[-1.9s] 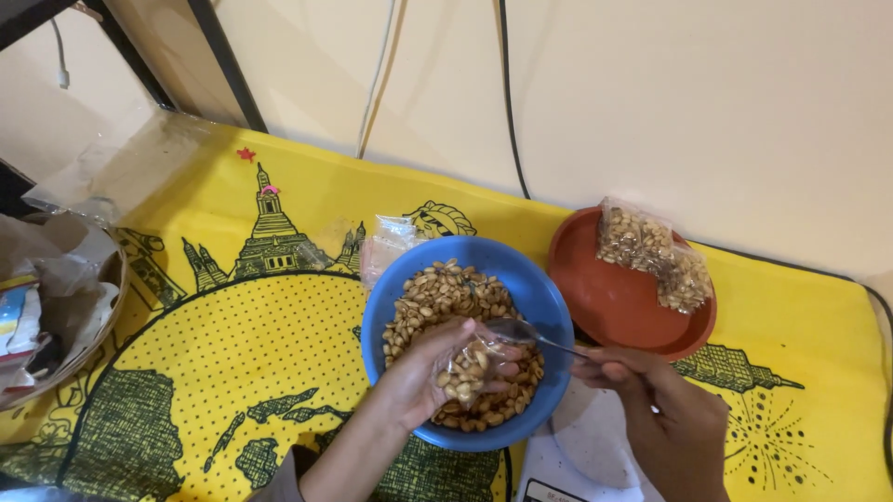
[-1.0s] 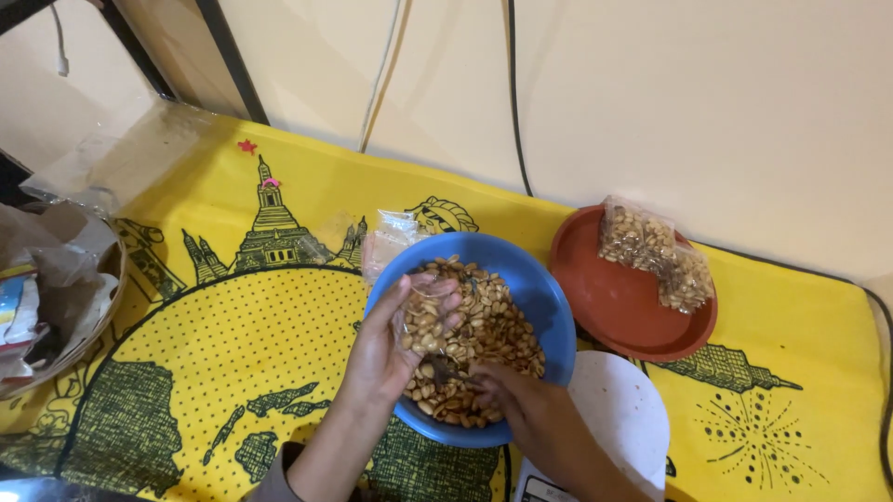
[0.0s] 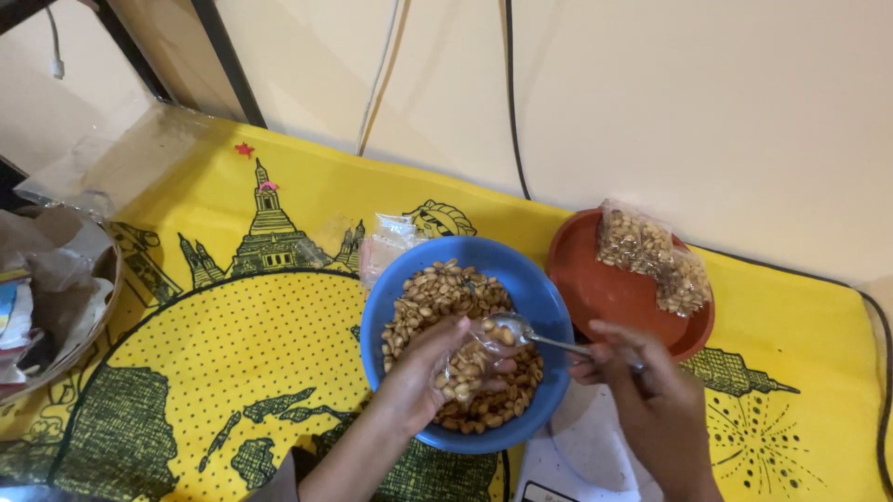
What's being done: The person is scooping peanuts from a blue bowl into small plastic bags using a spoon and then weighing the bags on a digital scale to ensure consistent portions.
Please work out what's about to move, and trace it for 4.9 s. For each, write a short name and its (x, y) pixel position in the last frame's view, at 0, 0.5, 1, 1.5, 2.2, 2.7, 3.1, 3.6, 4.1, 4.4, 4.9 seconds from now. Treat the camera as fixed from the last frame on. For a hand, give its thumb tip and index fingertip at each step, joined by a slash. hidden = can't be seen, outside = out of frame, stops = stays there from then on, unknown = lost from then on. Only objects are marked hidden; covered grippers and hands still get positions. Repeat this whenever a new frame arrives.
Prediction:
metal spoon: (555, 344) (544, 356) (553, 357) (566, 370) (600, 346) (477, 381) (474, 381) (503, 372) (533, 349) (616, 326) (766, 440)
small clear plastic bag of peanuts: (467, 364) (464, 372) (466, 376) (474, 389) (466, 370) (440, 333) (436, 329) (436, 332) (437, 334) (465, 371) (623, 436)
left hand: (470, 323)/(489, 327) (472, 325)/(494, 335) (488, 360)/(494, 348) (502, 379)/(510, 350) (493, 363)/(505, 337) (421, 290)/(463, 284) (428, 292)/(454, 275) (428, 291)/(454, 278) (447, 311)/(455, 300) (488, 349)/(492, 342) (620, 437)/(645, 412)
right hand: (599, 357)/(597, 328) (599, 374)/(585, 344) (608, 372)/(592, 349) (621, 398)/(611, 365) (654, 357)/(649, 321) (495, 389)/(476, 371) (515, 399)/(487, 381) (529, 367)/(520, 367) (555, 359)/(556, 356) (650, 352)/(638, 331) (844, 459)/(834, 464)

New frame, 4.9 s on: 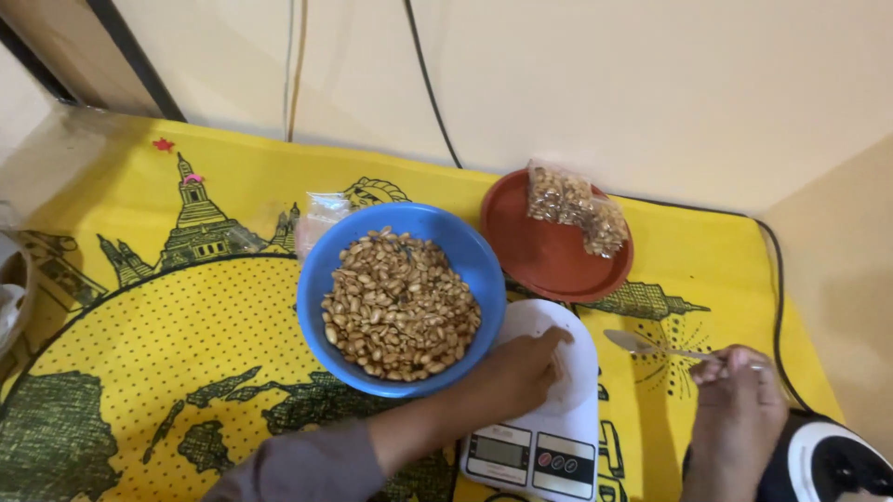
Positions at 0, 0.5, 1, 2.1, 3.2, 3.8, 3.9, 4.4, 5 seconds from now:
metal spoon: (675, 351) (639, 377) (621, 373) (609, 378) (601, 380) (620, 381) (619, 381) (618, 384) (613, 385)
left hand: (551, 369)/(572, 344) (562, 373)/(569, 322) (542, 378)/(546, 343) (533, 370)/(546, 342) (539, 371)/(553, 348) (539, 368)/(548, 348) (538, 367)/(548, 354) stops
right hand: (735, 354)/(728, 360) (684, 389)/(667, 383) (660, 392)/(644, 377) (650, 396)/(634, 388) (641, 389)/(625, 384) (659, 388)/(641, 385) stops

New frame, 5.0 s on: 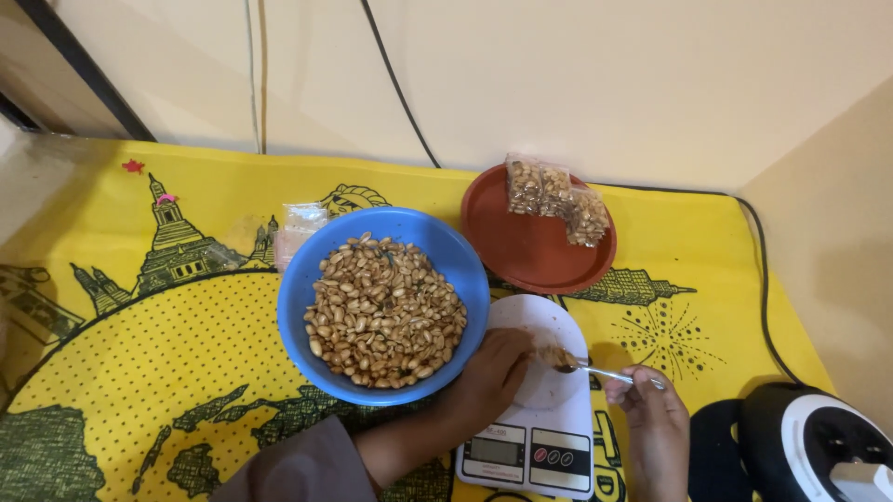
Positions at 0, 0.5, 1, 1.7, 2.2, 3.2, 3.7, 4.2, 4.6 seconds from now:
metal spoon: (601, 372) (629, 363) (540, 333) (617, 379) (622, 377) (622, 383) (618, 384) (583, 375) (586, 375)
right hand: (642, 374)/(625, 375) (676, 374)/(661, 369) (577, 355)/(563, 342) (664, 382)/(640, 379) (667, 389)/(646, 384) (669, 392)/(648, 386) (661, 393)/(642, 386) (622, 382)/(600, 380) (630, 377)/(610, 376)

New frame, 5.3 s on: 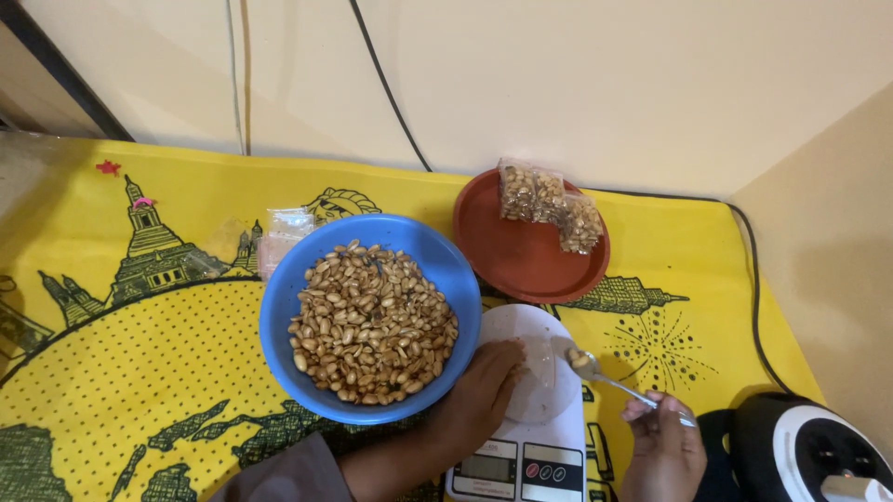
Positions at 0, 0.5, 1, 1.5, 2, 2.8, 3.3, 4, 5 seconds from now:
metal spoon: (624, 388) (541, 349) (632, 394) (624, 394) (623, 394) (620, 391) (598, 383) (590, 382) (516, 341)
right hand: (668, 402)/(653, 395) (576, 391)/(565, 389) (686, 407)/(665, 404) (673, 401)/(651, 398) (672, 401)/(652, 396) (667, 399)/(648, 397) (639, 391)/(615, 386) (637, 384)/(612, 383) (547, 385)/(536, 354)

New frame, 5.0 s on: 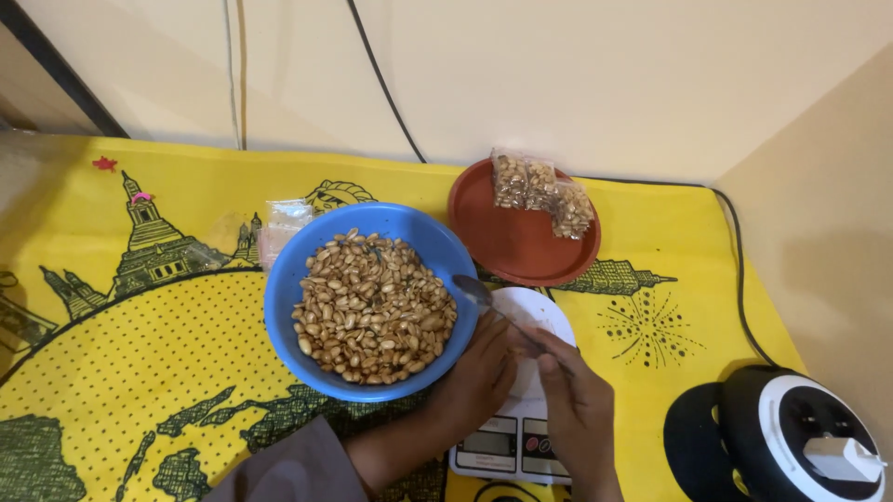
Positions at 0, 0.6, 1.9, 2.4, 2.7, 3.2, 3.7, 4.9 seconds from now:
metal spoon: (512, 322) (648, 362) (397, 372) (384, 349) stops
small clear plastic bag of peanuts: (520, 340) (530, 342) (531, 346) (528, 343) (533, 340) (540, 368) (541, 389) (538, 388)
left hand: (515, 357)/(520, 322) (515, 357)/(522, 331) (508, 377)/(523, 334) (507, 355)/(520, 330) (513, 354)/(522, 328) (549, 381)/(538, 372) (538, 379)/(534, 378) (538, 375)/(535, 364)
right hand: (542, 359)/(531, 331) (695, 367)/(673, 362) (392, 421)/(401, 389) (547, 361)/(570, 357) (548, 363)/(548, 358) (541, 375)/(535, 359) (549, 388)/(546, 371) (549, 383)/(544, 382)

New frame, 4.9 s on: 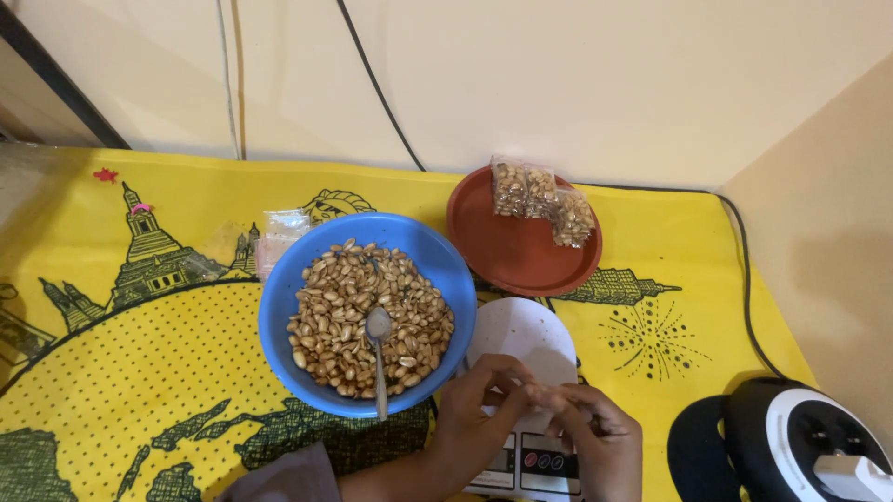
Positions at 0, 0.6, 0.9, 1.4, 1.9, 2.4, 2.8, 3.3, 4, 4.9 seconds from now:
small clear plastic bag of peanuts: (534, 400) (536, 401) (542, 400) (546, 385) (550, 372) (558, 379) (552, 371) (547, 374) (542, 381) (549, 386)
left hand: (534, 388)/(531, 376) (539, 392)/(518, 386) (537, 386)/(513, 372) (527, 369)/(507, 350) (546, 390)/(535, 376) (554, 402)/(551, 373) (549, 400)/(540, 367) (548, 399)/(536, 365) (545, 395)/(537, 377) (547, 399)/(536, 403)
right hand: (547, 395)/(541, 394) (542, 394)/(543, 399) (548, 397)/(549, 397) (539, 416)/(545, 397) (548, 406)/(554, 387) (558, 405)/(573, 380) (545, 411)/(559, 388) (544, 408)/(553, 394) (549, 411)/(551, 396) (560, 404)/(557, 401)

